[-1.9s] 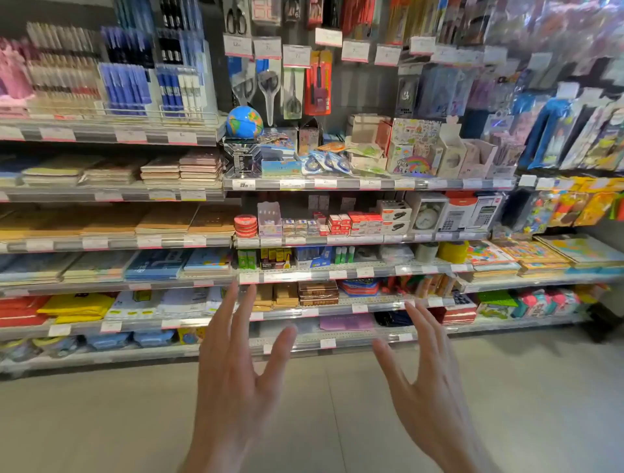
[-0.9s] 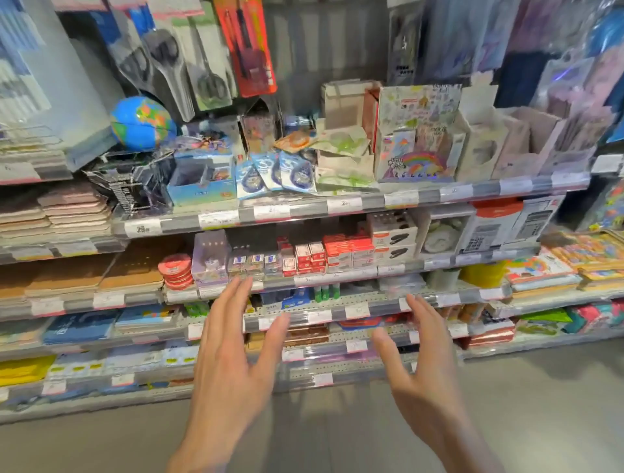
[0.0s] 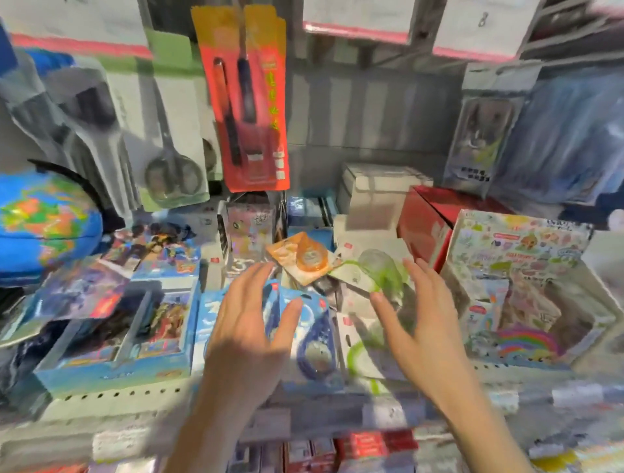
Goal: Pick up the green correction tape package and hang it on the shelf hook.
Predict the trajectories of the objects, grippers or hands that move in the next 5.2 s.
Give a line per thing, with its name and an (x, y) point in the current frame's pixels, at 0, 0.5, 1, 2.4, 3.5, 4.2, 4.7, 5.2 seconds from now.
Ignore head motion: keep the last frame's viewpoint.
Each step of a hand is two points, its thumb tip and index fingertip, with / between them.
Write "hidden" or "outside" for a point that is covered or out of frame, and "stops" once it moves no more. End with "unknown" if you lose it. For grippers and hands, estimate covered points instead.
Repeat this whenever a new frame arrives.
green correction tape package: (371, 270) (369, 270) (370, 272) (487, 183) outside outside (623, 86) (576, 91)
orange correction tape package: (304, 257) (308, 256) (298, 256) hidden (389, 262) stops
left hand: (292, 301)/(271, 267) (317, 279)/(306, 251) (287, 270)/(291, 253) (410, 175)/(418, 166) (610, 12)/outside outside outside (587, 21)/outside
right hand: (377, 298)/(405, 259) (361, 274)/(365, 254) (369, 273)/(367, 257) (460, 217)/(478, 143) (599, 180)/outside (582, 131)/outside (502, 130)/(554, 90) (476, 133)/(525, 98)

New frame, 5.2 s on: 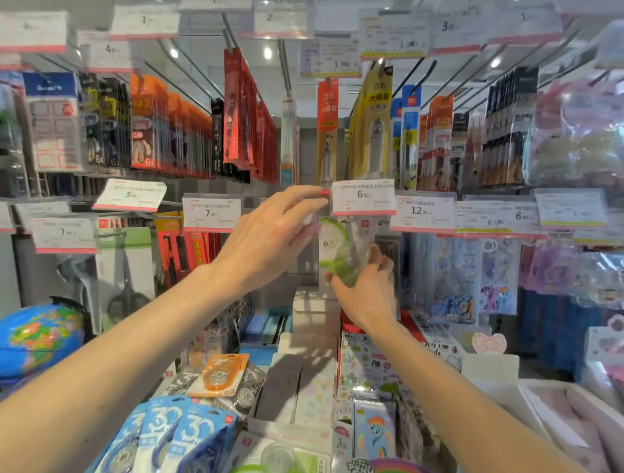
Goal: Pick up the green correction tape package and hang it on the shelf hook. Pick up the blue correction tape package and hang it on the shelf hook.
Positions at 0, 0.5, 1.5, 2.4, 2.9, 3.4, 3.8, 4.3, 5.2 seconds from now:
green correction tape package: (345, 254) (332, 253) (332, 253) (332, 253) (332, 253) (332, 253) (332, 253) hidden hidden
green correction tape package: (279, 458) (279, 458) (254, 386) (380, 313) (377, 289) (359, 261) (360, 260) (352, 256) (343, 251)
left hand: (316, 223)/(324, 199) (237, 399)/(242, 385) (211, 375)/(220, 369) (330, 270)/(332, 254) (336, 210)/(342, 190) (334, 200)/(339, 184) (331, 200)/(340, 185) (331, 206)/(341, 187) (253, 329)/(259, 308)
right hand: (329, 273)/(373, 246) (287, 390)/(292, 366) (247, 389)/(263, 346) (375, 326)/(409, 282) (367, 300)/(408, 266) (345, 265)/(390, 238) (345, 262)/(390, 241) (340, 260)/(380, 246) (315, 337)/(333, 312)

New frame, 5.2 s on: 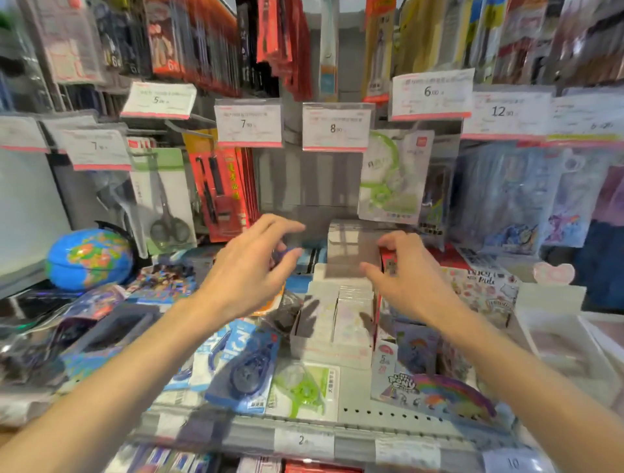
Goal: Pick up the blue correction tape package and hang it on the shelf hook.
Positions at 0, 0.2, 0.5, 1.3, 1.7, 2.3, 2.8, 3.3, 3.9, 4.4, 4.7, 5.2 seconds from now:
green correction tape package: (304, 389) (304, 389) (299, 391) (310, 353) (291, 300) (363, 235) (468, 210) (455, 189) (432, 169) (413, 170) (403, 168) (395, 167)
white price tag marked 6: (432, 95) (432, 95) (432, 95) (432, 95) (432, 95) (432, 95) (432, 95) (440, 83) (436, 86) (436, 88) (436, 91) (434, 95)
left hand: (299, 250)/(304, 229) (269, 324)/(270, 314) (254, 367)/(256, 355) (250, 360)/(253, 342) (260, 297)/(265, 296) (317, 224)/(326, 217) (390, 156)/(385, 124) (402, 91)/(406, 76) (399, 99)/(404, 81) (398, 104)/(406, 84) (398, 110)/(405, 87) (320, 195)/(322, 174)
right hand: (361, 262)/(379, 238) (314, 313)/(320, 296) (289, 392)/(300, 368) (303, 366)/(316, 343) (296, 305)/(309, 279) (353, 278)/(380, 204) (434, 248)/(483, 183) (416, 219)/(477, 163) (394, 198)/(457, 143) (381, 195)/(436, 165) (371, 191)/(425, 156) (376, 231)/(415, 197)

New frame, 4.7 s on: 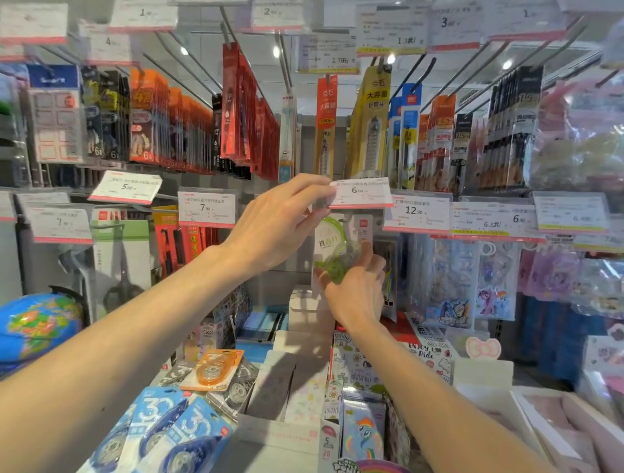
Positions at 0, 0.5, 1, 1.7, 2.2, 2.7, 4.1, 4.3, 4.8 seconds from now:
blue correction tape package: (190, 439) (190, 439) (190, 439) (185, 453) (235, 368) (258, 318) (328, 287) (324, 283) (291, 254)
white price tag marked 8: (283, 215) (283, 215) (283, 215) (283, 215) (283, 215) (283, 215) (286, 215) (283, 207) (287, 199)
left hand: (327, 208)/(334, 189) (262, 275)/(266, 256) (182, 396)/(180, 381) (179, 426)/(174, 414) (212, 363)/(211, 356) (235, 309)/(236, 305) (250, 233)/(256, 207) (251, 219)/(253, 207) (246, 204)/(254, 196)
right hand: (318, 268)/(365, 238) (320, 306)/(357, 274) (241, 411)/(250, 398) (196, 462)/(207, 433) (240, 381)/(246, 346) (246, 353)/(270, 300) (312, 315)/(349, 270) (307, 312)/(341, 266) (271, 275)/(309, 234)

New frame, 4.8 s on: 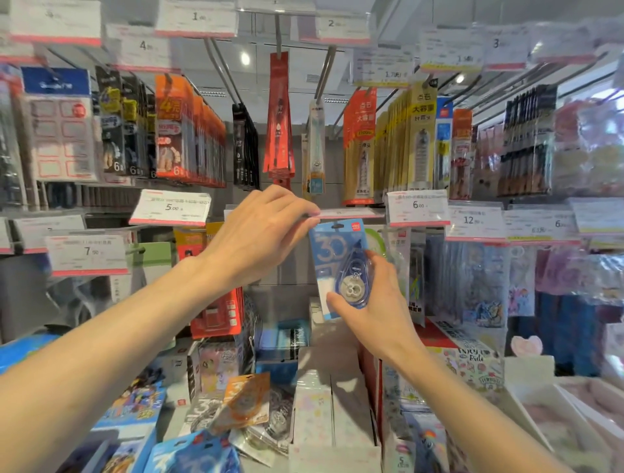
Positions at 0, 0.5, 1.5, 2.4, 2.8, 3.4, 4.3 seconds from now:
blue correction tape package: (341, 268) (327, 268) (314, 266) stops
blue correction tape package: (198, 455) (198, 455) (198, 455) outside (260, 428) (352, 315) (358, 285)
white price tag marked 8: (346, 213) (344, 214) (338, 230) (338, 230) (338, 230) (338, 230) (349, 216)
left hand: (313, 221)/(311, 211) (313, 223)/(311, 211) (229, 368)/(232, 350) (197, 452)/(192, 451) (226, 389)/(226, 381) (317, 291)/(318, 269) (323, 227)/(318, 214)
right hand: (332, 293)/(364, 247) (315, 291)/(349, 256) (287, 369)/(301, 348) outside/(230, 466) (263, 455)/(261, 397) (350, 353)/(363, 302) (349, 316)/(375, 268)

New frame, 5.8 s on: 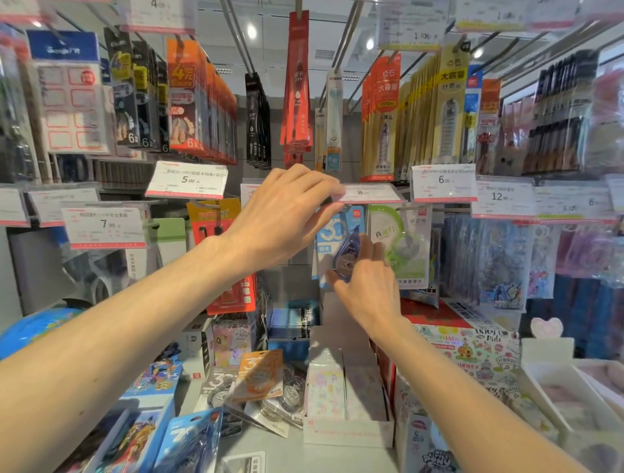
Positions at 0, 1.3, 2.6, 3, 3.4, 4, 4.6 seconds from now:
blue correction tape package: (189, 444) outside (427, 301) (427, 277) (437, 267) (406, 259) (373, 247)
white price tag marked 8: (368, 193) (360, 206) (360, 206) (360, 206) (360, 205) (371, 189) (369, 191)
left hand: (339, 207)/(338, 190) (183, 428)/(192, 410) (348, 281)/(346, 259) (337, 261)/(336, 236) (332, 226)/(332, 190) (343, 191)/(334, 181) (342, 195)/(329, 185)
right hand: (332, 269)/(366, 234) (219, 441)/(216, 431) (379, 350)/(399, 278) (387, 315)/(408, 257) (397, 303)/(426, 247) (367, 294)/(392, 236) (338, 277)/(371, 236)

